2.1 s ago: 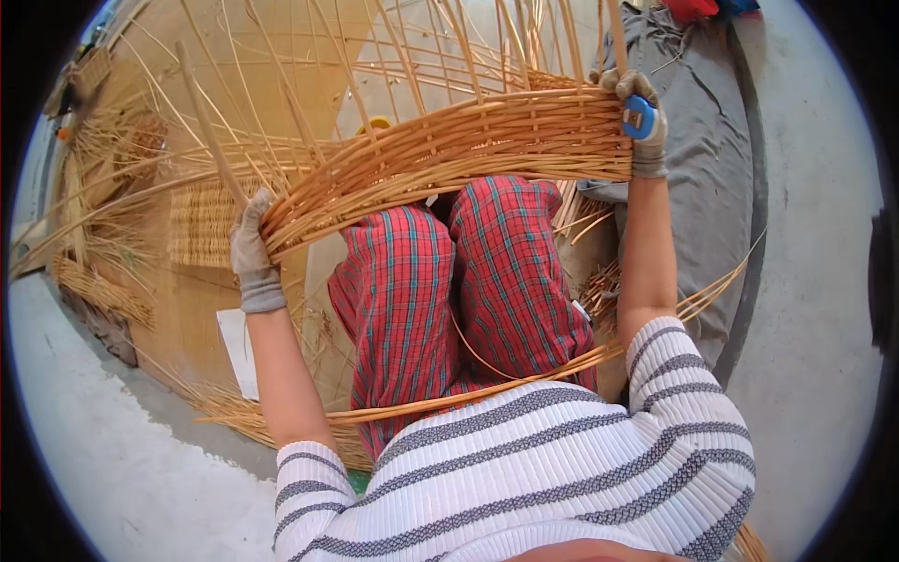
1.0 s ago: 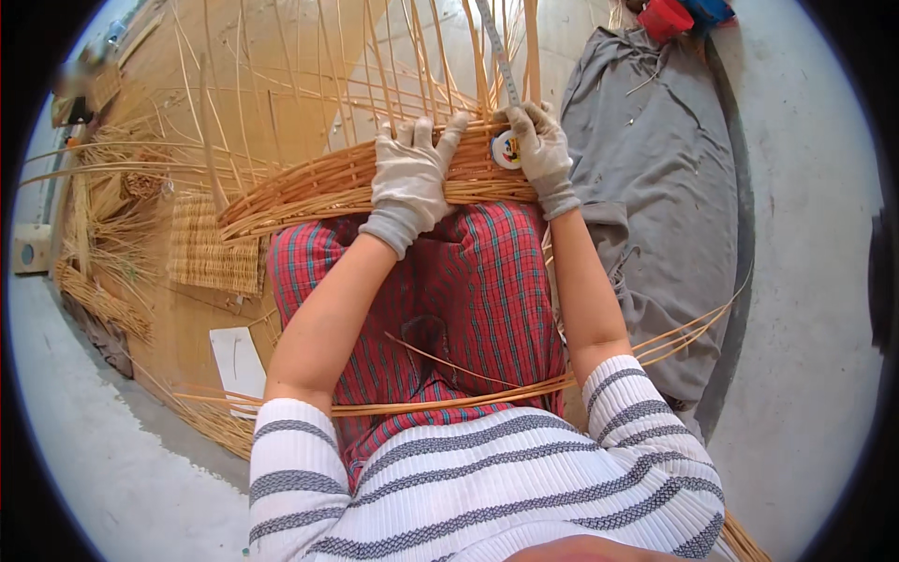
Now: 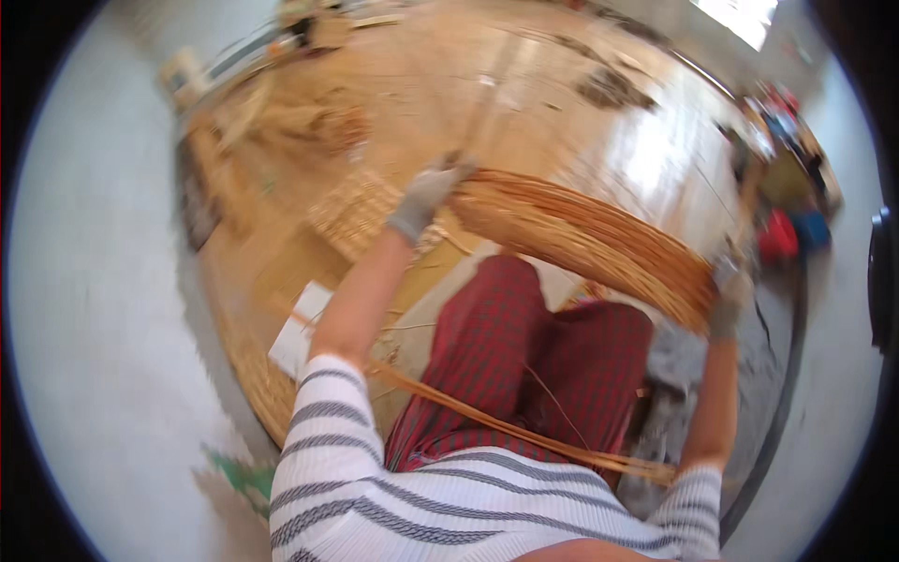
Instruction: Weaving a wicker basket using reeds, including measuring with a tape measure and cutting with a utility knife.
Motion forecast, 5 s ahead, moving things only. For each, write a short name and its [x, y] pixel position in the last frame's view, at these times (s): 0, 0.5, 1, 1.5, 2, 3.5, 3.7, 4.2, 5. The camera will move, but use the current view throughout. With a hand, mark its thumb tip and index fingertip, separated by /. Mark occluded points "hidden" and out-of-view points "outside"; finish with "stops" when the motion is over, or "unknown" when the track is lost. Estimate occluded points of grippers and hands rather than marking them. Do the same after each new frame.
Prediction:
unfinished wicker basket: [583, 239] [576, 279] [593, 294] [627, 308] [590, 251] [588, 225] [587, 222] [585, 260] [574, 284]
blue and white tape measure: [723, 271] [611, 453] [566, 445] stops
left hand: [473, 164]/[465, 161] [656, 311]/[645, 266] [674, 376]/[679, 307] [520, 287]/[542, 261] [545, 235]/[554, 208] [544, 185]/[549, 172] [536, 181]/[540, 168] [529, 232]/[532, 219] [501, 286]/[506, 265]
right hand: [732, 269]/[723, 251] [608, 423]/[614, 409] [700, 358]/[725, 323] [673, 378]/[713, 352] [656, 266]/[664, 233] [634, 218]/[654, 206] [634, 217]/[653, 209] [636, 264]/[646, 247] [604, 321]/[634, 298]

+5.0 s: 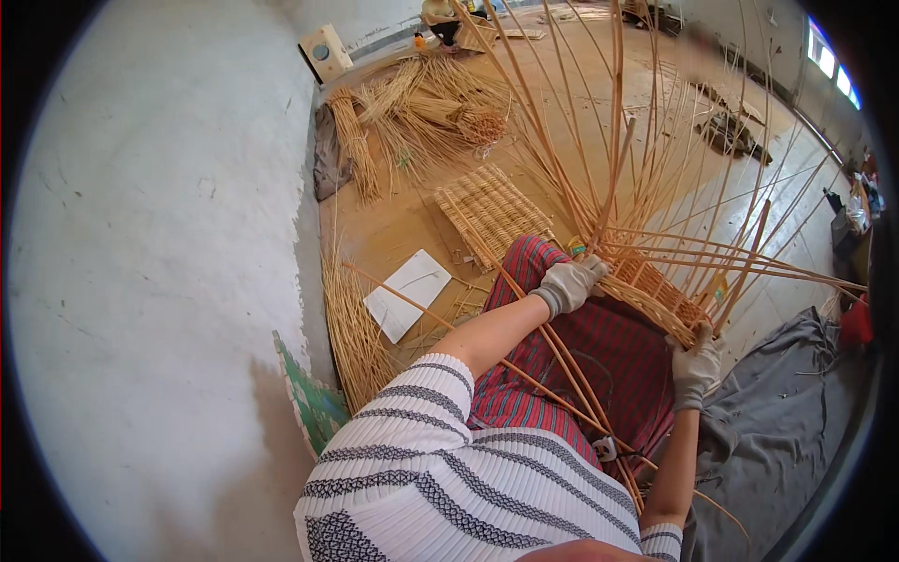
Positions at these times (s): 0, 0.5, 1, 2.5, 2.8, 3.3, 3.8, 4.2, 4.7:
unfinished wicker basket: [653, 295] [650, 295] [634, 309] [642, 283] [625, 298] [633, 323] [628, 299] [636, 320] [633, 318]
left hand: [589, 284]/[598, 266] [589, 273]/[599, 261] [566, 312]/[576, 307] [625, 265]/[622, 236] [617, 240]/[633, 246] [621, 261]/[623, 247] [612, 248]/[617, 237] [673, 313]/[699, 298] [674, 296]/[691, 273]
right hand: [673, 340]/[705, 324] [670, 341]/[700, 326] [647, 376]/[683, 353] [629, 341]/[649, 326] [680, 218]/[693, 209] [634, 182]/[644, 174] [688, 224]/[690, 204] [699, 330]/[692, 326] [662, 359]/[683, 352]

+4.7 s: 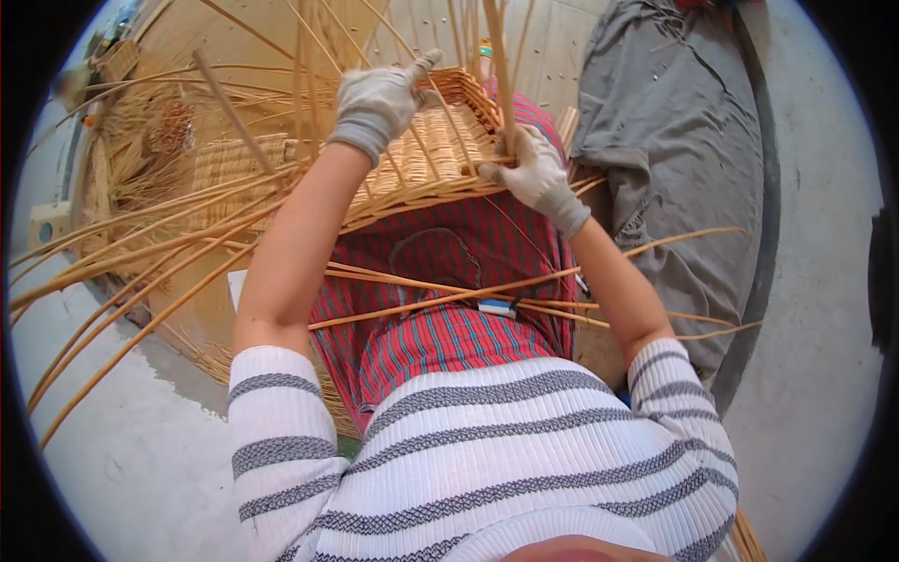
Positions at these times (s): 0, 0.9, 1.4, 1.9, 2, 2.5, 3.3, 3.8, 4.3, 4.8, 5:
unfinished wicker basket: [421, 152] [403, 158] [398, 158] [421, 145] [424, 148] [393, 155] stops
long wicker reed: hidden hidden hidden hidden hidden [406, 268] [502, 213] [639, 186] [641, 196] [638, 158] [648, 152]
left hand: [440, 99]/[441, 57] [502, 185]/[496, 152] [457, 144]/[475, 112] [404, 70]/[409, 30] [403, 68]/[411, 31] [450, 146]/[455, 102] [374, 237]/[379, 234] [443, 258]/[447, 268] [399, 167]/[433, 133] [421, 152]/[443, 123] [490, 152]/[482, 145]
right hand: [490, 166]/[508, 136] [503, 49]/[481, 87] [500, 119]/[513, 93] [497, 146]/[511, 123] [492, 146]/[505, 120] [461, 299]/[447, 272] [465, 297]/[456, 281] [616, 190]/[620, 175] [631, 183]/[643, 170] [636, 156]/[638, 151] [638, 152]/[638, 143]

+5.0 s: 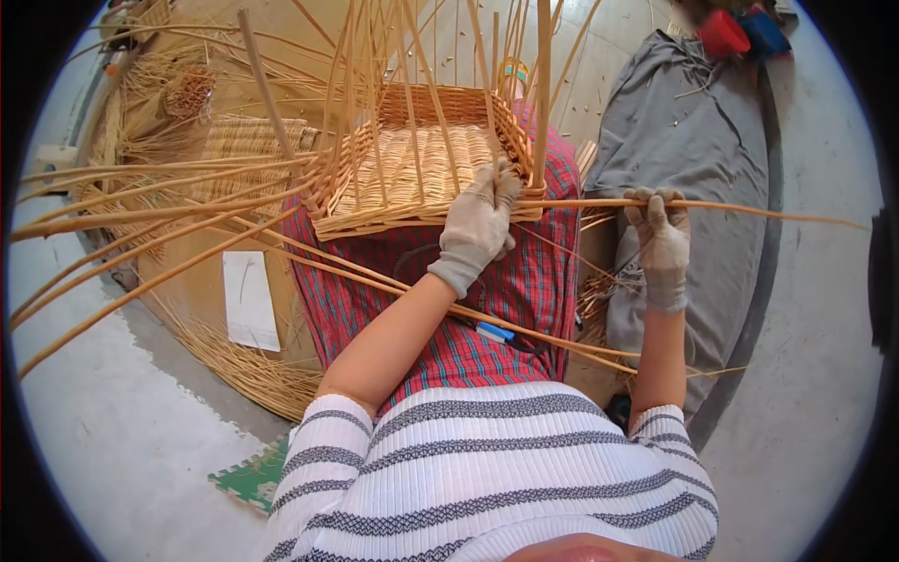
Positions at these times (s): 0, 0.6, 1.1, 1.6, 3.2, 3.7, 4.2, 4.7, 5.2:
unfinished wicker basket: [421, 162] [425, 164] [422, 164] [428, 168] [416, 166] [441, 169] [424, 158] [426, 165] [435, 162]
long wicker reed: [667, 204] [618, 107] [639, 139] [637, 149] [404, 88] [577, 64] hidden hidden hidden
left hand: [517, 180]/[508, 171] [513, 184]/[507, 190] [510, 176]/[491, 184] [529, 219]/[537, 155] [490, 143]/[482, 137] [527, 7]/[582, 50] [329, 239]/[335, 227] [264, 251]/[260, 224] [267, 250]/[267, 221]
right hand: [656, 202]/[657, 193] [600, 97]/[612, 82] [633, 117]/[625, 106] [635, 152]/[614, 147] [491, 174]/[521, 154] [527, 146]/[528, 132] [524, 137]/[530, 125] [539, 143]/[555, 127] [535, 152]/[547, 132]

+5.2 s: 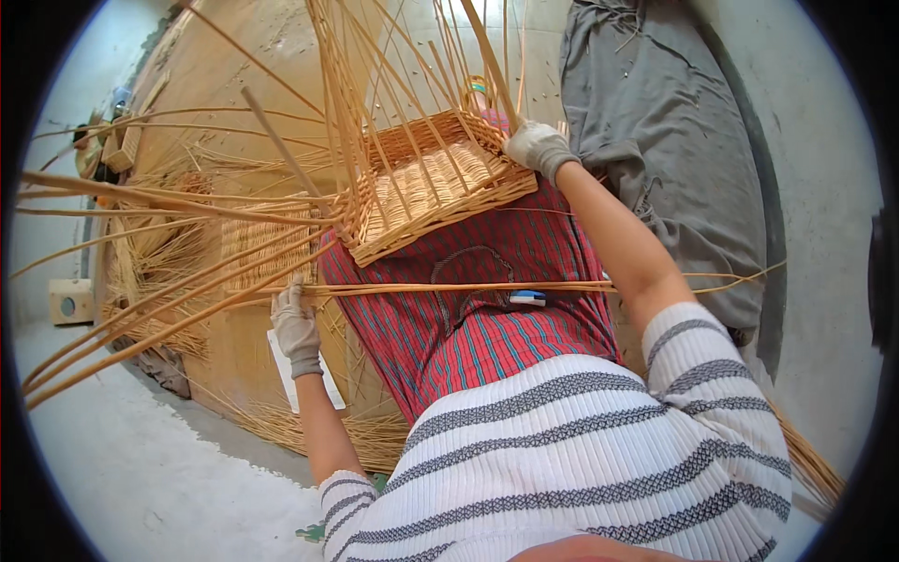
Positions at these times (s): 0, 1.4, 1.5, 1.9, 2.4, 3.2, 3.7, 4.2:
unfinished wicker basket: [433, 183] [432, 175] [430, 174] [426, 173] [410, 180] [424, 181] stops
long wicker reed: [506, 287] [618, 141] [614, 129] [569, 73] [388, 33] [589, 86] stops
long wicker reed: hidden [540, 264] [540, 264] [540, 264] [540, 264] [540, 264] [551, 191] [617, 161]
left hand: [308, 304]/[302, 277] [389, 176]/[392, 164] [397, 165]/[399, 154] [483, 180]/[481, 189] [462, 168]/[470, 183] [452, 185]/[441, 181] [435, 268]/[437, 273] [384, 171]/[385, 142]
right hand: [510, 141]/[514, 121] [624, 132]/[630, 119] [615, 123]/[621, 111] [552, 67]/[555, 51] [395, 50]/[394, 47] [505, 215]/[497, 197] [544, 185]/[536, 153] [610, 160]/[614, 153]

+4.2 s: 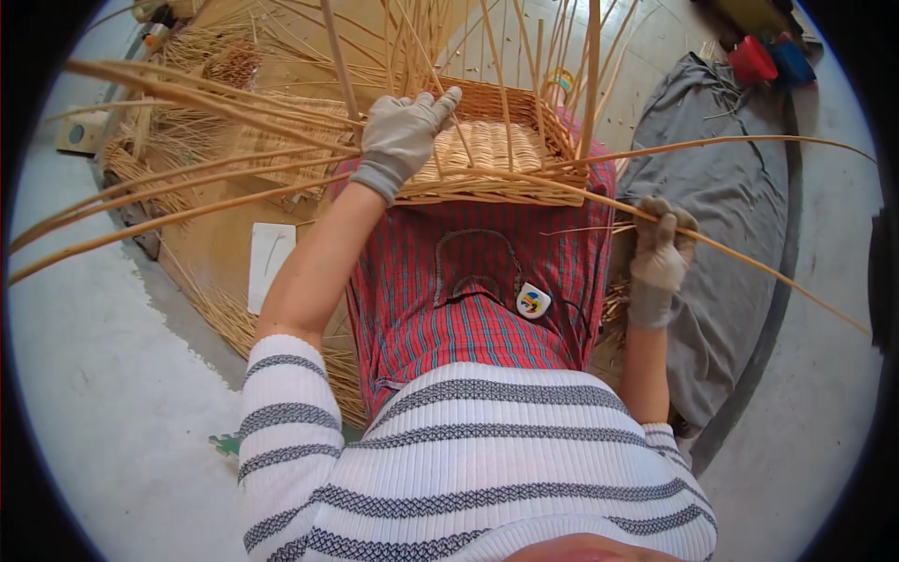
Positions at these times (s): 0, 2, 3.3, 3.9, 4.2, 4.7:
long wicker reed: [681, 145] [681, 145] [681, 145] [681, 145] [681, 145] [712, 209]
long wicker reed: [667, 226] [566, 118] [691, 183] [691, 183] [671, 145] [709, 205]
left hand: [441, 121]/[455, 93] [512, 152]/[492, 173] [519, 183]/[533, 133] [511, 192]/[523, 152] [567, 204]/[587, 141] [559, 202]/[573, 144]
right hand: [662, 221]/[668, 217] [551, 149]/[530, 161] [548, 186]/[573, 131] [523, 199]/[557, 154] [650, 120]/[652, 105] [658, 195]/[670, 191]

